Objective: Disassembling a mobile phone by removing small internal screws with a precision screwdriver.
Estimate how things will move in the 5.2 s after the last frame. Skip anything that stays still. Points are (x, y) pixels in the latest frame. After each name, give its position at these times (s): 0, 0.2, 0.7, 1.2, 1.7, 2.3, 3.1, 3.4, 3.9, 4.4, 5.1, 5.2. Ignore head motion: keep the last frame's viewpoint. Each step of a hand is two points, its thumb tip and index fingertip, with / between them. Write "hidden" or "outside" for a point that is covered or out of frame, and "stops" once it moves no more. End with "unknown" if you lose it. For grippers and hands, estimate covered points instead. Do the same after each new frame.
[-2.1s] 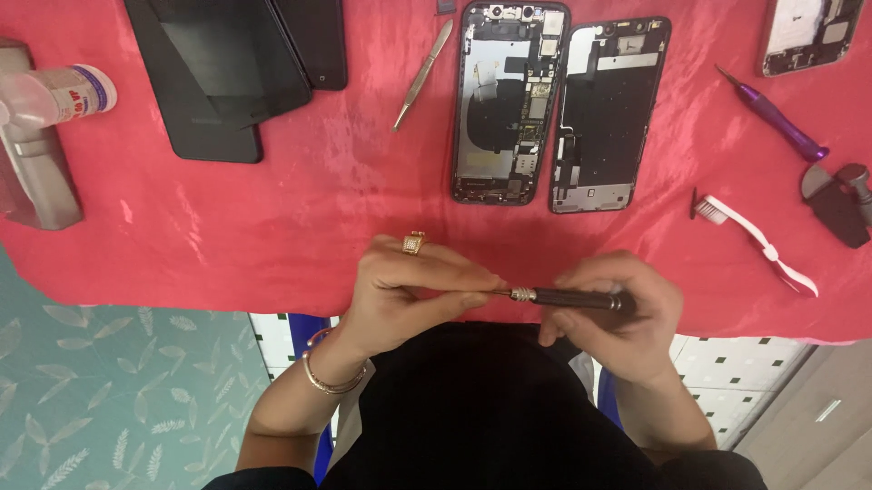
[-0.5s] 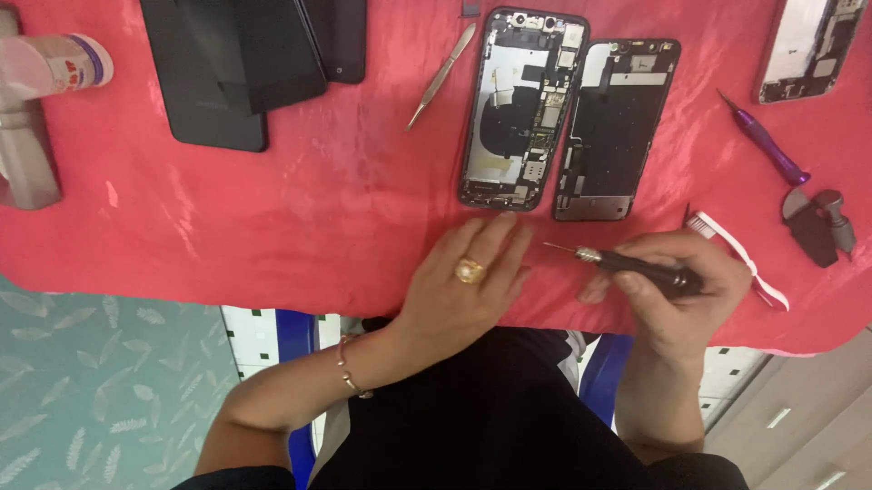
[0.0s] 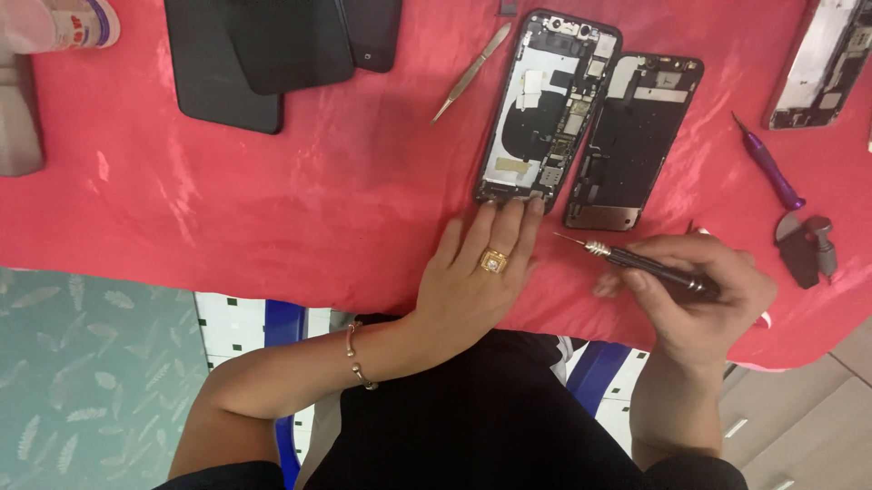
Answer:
black precision screwdriver: (640, 263) (659, 258) (647, 253) (599, 237) (547, 226) (535, 229) (530, 231) (528, 230) (517, 233) (500, 234) (478, 229) (466, 228)
opened black phone body with exposed internals: (548, 112) (546, 116) (544, 116) (543, 118) (540, 117) (536, 117) (536, 117) (534, 116) (533, 119) (532, 120) (523, 123) (522, 124)
left hand: (538, 245)/(536, 200) (535, 238)/(534, 202) (532, 250)/(530, 209) (538, 256)/(525, 215) (518, 253)/(509, 229) (494, 249)/(502, 238) (491, 253)/(503, 241) (484, 248)/(496, 242) (481, 252)/(492, 248) (479, 259)/(494, 232) (471, 259)/(485, 223) (471, 260)/(483, 225)
right hand: (622, 266)/(635, 252) (643, 261)/(652, 244) (626, 256)/(642, 238) (578, 244)/(586, 226) (533, 234)/(535, 212) (528, 233)/(530, 215) (521, 236)/(525, 213) (514, 235)/(526, 212) (508, 234)/(516, 215) (489, 241)/(501, 217) (468, 218)/(516, 248) (449, 222)/(487, 227)

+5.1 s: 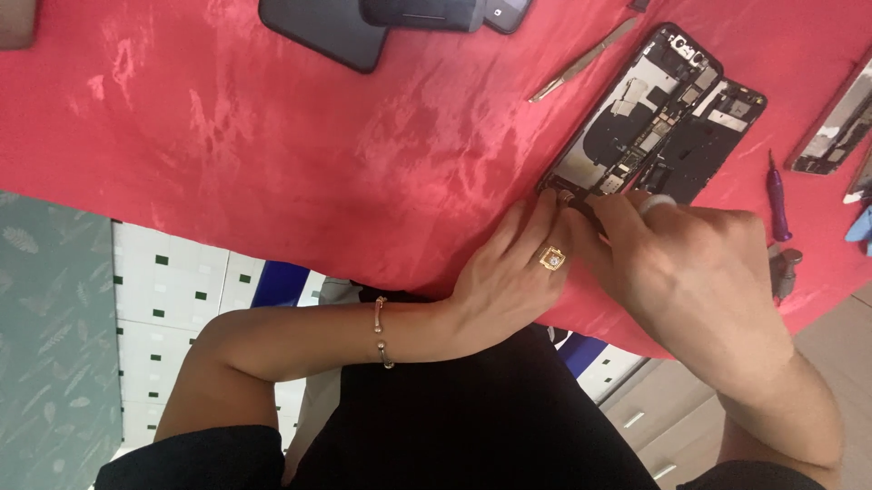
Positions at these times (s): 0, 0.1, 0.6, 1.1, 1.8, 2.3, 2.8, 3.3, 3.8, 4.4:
black precision screwdriver: (589, 216) (581, 214) (573, 208) (588, 217) (587, 216) (583, 216) (579, 214) (576, 220) (728, 266) (655, 303)
opened black phone body with exposed internals: (629, 118) (627, 120) (625, 122) (625, 123) (623, 124) (621, 124) (619, 124) (626, 128) (661, 150) (724, 91)
left hand: (552, 246)/(572, 212) (552, 247)/(568, 214) (547, 250)/(566, 219) (544, 253)/(562, 226) (546, 253)/(566, 217) (546, 253)/(564, 217) (547, 254)/(561, 216) (546, 257)/(565, 223) (578, 268)/(606, 226) (682, 205)/(677, 192)
right hand: (577, 204)/(631, 241) (563, 206)/(606, 216) (561, 209)/(608, 235) (560, 201)/(627, 246) (566, 201)/(630, 246) (573, 206)/(596, 195) (574, 199)/(594, 202) (556, 217)/(603, 227) (694, 252)/(718, 241) (632, 307)/(631, 286)

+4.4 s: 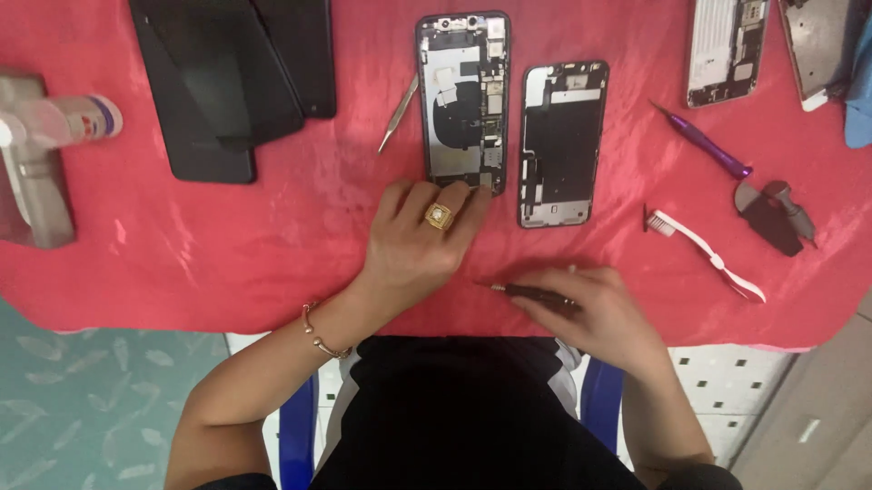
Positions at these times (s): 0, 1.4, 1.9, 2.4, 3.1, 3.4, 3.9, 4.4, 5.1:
black precision screwdriver: (538, 295) (496, 289) (486, 289) (489, 287) (520, 285) (598, 229) (662, 190) (654, 188) (648, 177)
opened black phone body with exposed internals: (463, 105) (496, 37) (478, 31) (478, 29) (490, 37) (492, 36) (491, 29) stops
left hand: (479, 205)/(483, 194) (512, 150)/(514, 145) (497, 143)/(495, 136) (490, 141)/(497, 135) (501, 147)/(506, 139) (505, 148)/(508, 137) (505, 145)/(507, 136) stops
right hand: (517, 306)/(509, 285) (489, 293)/(486, 299) (481, 295)/(474, 298) (479, 293)/(484, 297) (524, 287)/(520, 284) (608, 240)/(586, 215) (636, 184)/(653, 180) (630, 187)/(647, 182) (629, 174)/(643, 172)

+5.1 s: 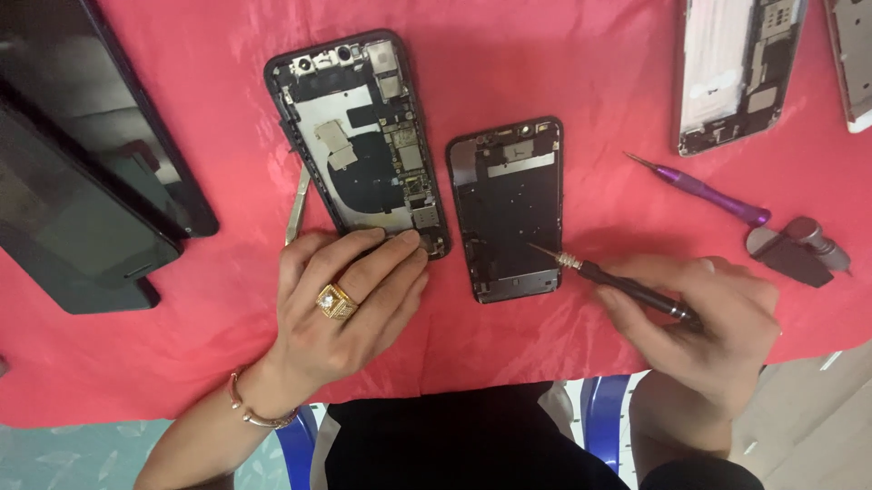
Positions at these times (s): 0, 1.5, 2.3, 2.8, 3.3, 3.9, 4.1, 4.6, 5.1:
black precision screwdriver: (620, 283) (609, 299) (569, 408) (562, 425) (556, 418) (549, 413) (559, 425) (594, 444) (636, 409)
opened black phone body with exposed internals: (358, 150) (359, 157) (377, 165) stops
left hand: (424, 267)/(419, 258) (413, 282)/(407, 269) (444, 419)/(474, 387) (451, 420)/(482, 397) (441, 414)/(462, 385) (437, 421)/(458, 387) (445, 436)/(467, 398) (470, 440)/(494, 415) (496, 388)/(505, 377)
right hand: (596, 277)/(614, 275) (589, 295)/(614, 293) (546, 416)/(558, 382) (557, 413)/(568, 380) (549, 400)/(562, 377) (544, 397)/(553, 374) (543, 406)/(549, 387) (561, 461)/(556, 432) (649, 476)/(634, 446)

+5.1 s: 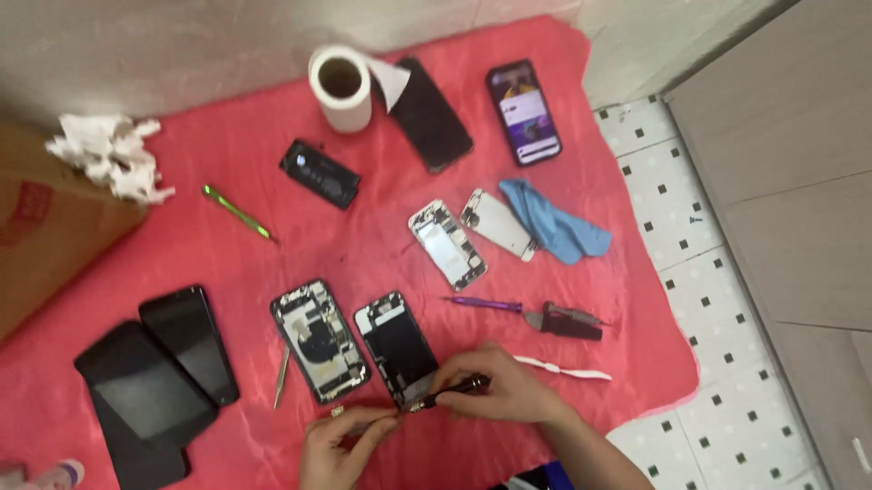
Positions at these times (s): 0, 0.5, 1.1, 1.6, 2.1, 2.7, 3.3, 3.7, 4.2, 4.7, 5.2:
black precision screwdriver: (450, 392) (474, 346) (481, 339) (482, 342) (482, 364) outside outside (394, 475) (388, 460) (378, 456) (374, 449)
left hand: (390, 422)/(396, 416) (403, 348)/(403, 368) (417, 345)/(417, 341) (417, 350)/(417, 343) (399, 378)/(398, 373) outside outside outside/(326, 489) outside/(323, 482) (325, 482)/(318, 474) (315, 478)/(311, 467)
right hand: (437, 398)/(432, 392) (469, 344)/(467, 343) (478, 325)/(477, 325) (480, 330)/(478, 328) (474, 366)/(473, 355) outside/(414, 477) (408, 483)/(408, 468) (391, 489)/(397, 466) (395, 467)/(399, 446) (386, 464)/(385, 447) (393, 454)/(391, 434)

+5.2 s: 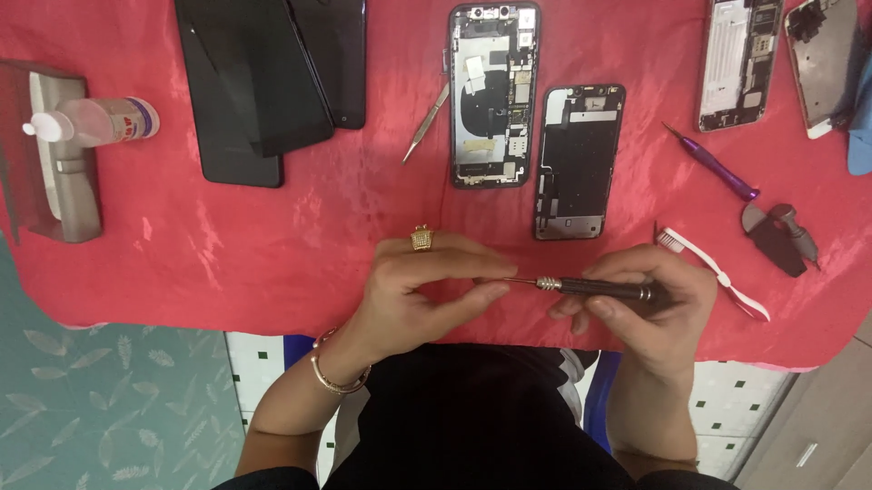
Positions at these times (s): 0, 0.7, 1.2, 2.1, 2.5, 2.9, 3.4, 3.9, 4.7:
black precision screwdriver: (591, 287) (627, 221) (595, 193) (580, 192) (578, 192) (565, 193) stops
left hand: (513, 285)/(516, 270) (485, 191)/(502, 187) (473, 175)/(504, 163) (477, 172)/(497, 162) (475, 171)/(495, 164) (470, 171)/(493, 164) (469, 172)/(490, 168) stops
right hand: (589, 299)/(588, 274) (618, 218)/(633, 211) (578, 190)/(588, 182) (561, 186)/(572, 181) (560, 186)/(570, 182) (544, 180)/(566, 176) (538, 177)/(565, 179) (541, 186)/(567, 181) (543, 188)/(564, 183)

